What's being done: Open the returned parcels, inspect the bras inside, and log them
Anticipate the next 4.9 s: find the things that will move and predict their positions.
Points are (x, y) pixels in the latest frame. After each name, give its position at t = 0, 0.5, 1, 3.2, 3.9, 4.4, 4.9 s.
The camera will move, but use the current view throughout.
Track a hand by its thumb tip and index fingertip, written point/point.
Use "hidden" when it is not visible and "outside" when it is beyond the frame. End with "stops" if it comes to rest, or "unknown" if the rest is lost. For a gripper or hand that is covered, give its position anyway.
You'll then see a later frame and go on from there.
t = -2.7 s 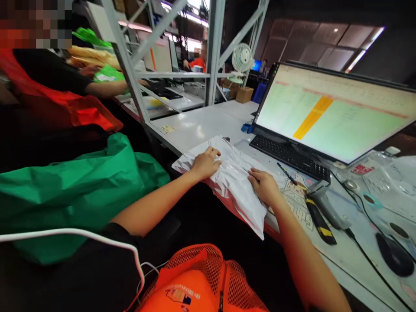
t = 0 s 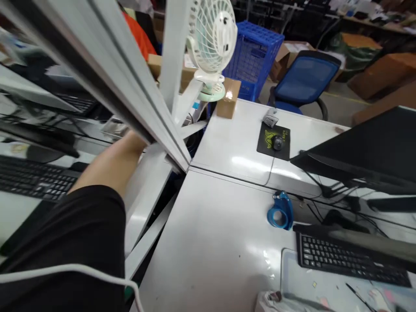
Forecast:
white plastic mailer parcel: (283, 304) (283, 304) (283, 304) (227, 278) outside outside outside
yellow and black tape dispenser: hidden hidden (94, 247) outside outside outside outside

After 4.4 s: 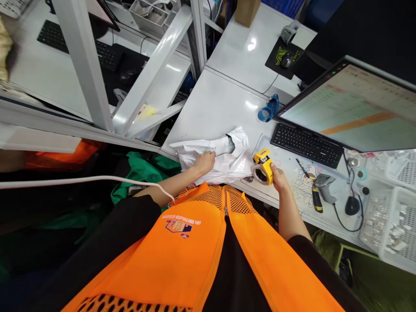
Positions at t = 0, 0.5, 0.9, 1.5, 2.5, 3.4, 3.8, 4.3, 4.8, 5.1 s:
white plastic mailer parcel: (216, 157) (224, 157) (223, 153) (223, 153) (224, 155) (230, 163) (228, 161) (224, 157) (222, 157) (221, 161)
yellow and black tape dispenser: (263, 167) (263, 183) (251, 179) (229, 177) (233, 173) (256, 190) (251, 186) (240, 179) (240, 181) (256, 186)
left hand: (213, 158)/(214, 157) (222, 165)/(228, 162) (238, 166)/(242, 166) (224, 158)/(222, 165) (216, 161)/(214, 145) (232, 182)/(240, 171) (235, 183)/(242, 171) (234, 182)/(241, 165) (230, 176)/(237, 158) (229, 175)/(238, 160)
right hand: (270, 162)/(266, 167) (272, 175)/(263, 180) (260, 181)/(258, 185) (233, 180)/(244, 189) (235, 171)/(240, 181) (256, 186)/(264, 194) (245, 186)/(259, 175) (233, 170)/(238, 166) (228, 164)/(236, 162) (258, 183)/(260, 179)

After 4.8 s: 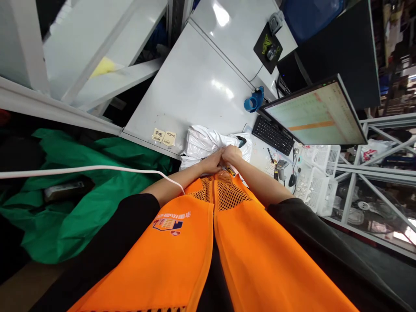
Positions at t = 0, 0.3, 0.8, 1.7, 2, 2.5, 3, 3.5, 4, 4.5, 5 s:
white plastic mailer parcel: (216, 147) (216, 151) (223, 151) (258, 154) (258, 154) (258, 154) (256, 155) (234, 156) (215, 141) (231, 148) (231, 149)
yellow and black tape dispenser: (231, 171) (249, 175) (262, 198) (265, 185) (255, 189) (263, 187) (266, 193) (283, 192) (291, 189) (281, 173) (276, 178)
left hand: (220, 166)/(227, 148) (219, 165)/(230, 150) (232, 175)/(239, 166) (267, 172)/(263, 175) (245, 178)/(245, 179) (236, 135)/(238, 136) (251, 136)/(256, 127) (218, 147)/(221, 127) (197, 137)/(178, 122) (209, 159)/(202, 157) (217, 134)/(216, 136)
right hand: (219, 154)/(225, 152) (252, 172)/(251, 169) (273, 197)/(269, 195) (279, 183)/(269, 183) (265, 193)/(258, 193) (270, 189)/(264, 196) (273, 199)/(267, 202) (287, 199)/(284, 199) (295, 195)/(292, 198) (284, 179)/(282, 181) (280, 184)/(276, 186)

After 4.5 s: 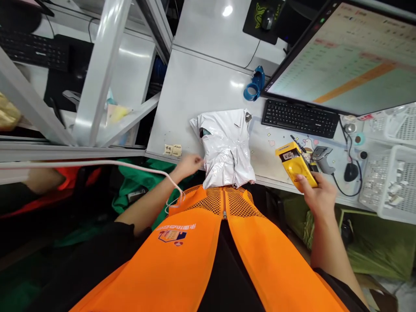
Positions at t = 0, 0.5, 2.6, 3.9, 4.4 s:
yellow and black tape dispenser: (296, 166) (287, 174) (317, 179) (237, 162) (244, 163)
left hand: (207, 162)/(203, 161) (212, 136)/(215, 138) (243, 175)/(244, 174) (208, 119)/(205, 110) (219, 130)/(219, 117)
right hand: (297, 175)/(302, 176) (289, 183)/(293, 184) (311, 196)/(289, 180) (239, 164)/(242, 174) (249, 163)/(249, 173)

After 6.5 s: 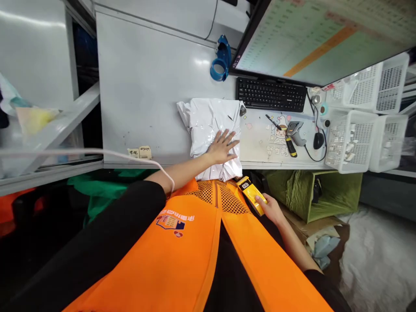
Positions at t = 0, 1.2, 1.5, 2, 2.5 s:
yellow and black tape dispenser: (252, 194) (249, 197) (271, 194) (256, 150) (256, 150)
left hand: (234, 150)/(238, 136) (236, 158)/(236, 142) (242, 167)/(246, 156) (212, 142)/(212, 130) (211, 146)/(213, 128)
right hand: (256, 197)/(260, 204) (248, 192)/(252, 196) (274, 197)/(271, 202) (256, 160)/(258, 158) (236, 172)/(235, 175)

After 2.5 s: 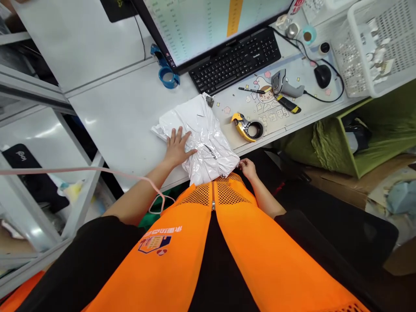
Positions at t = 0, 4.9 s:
right hand: (237, 159)/(238, 162) (317, 78)/(324, 65)

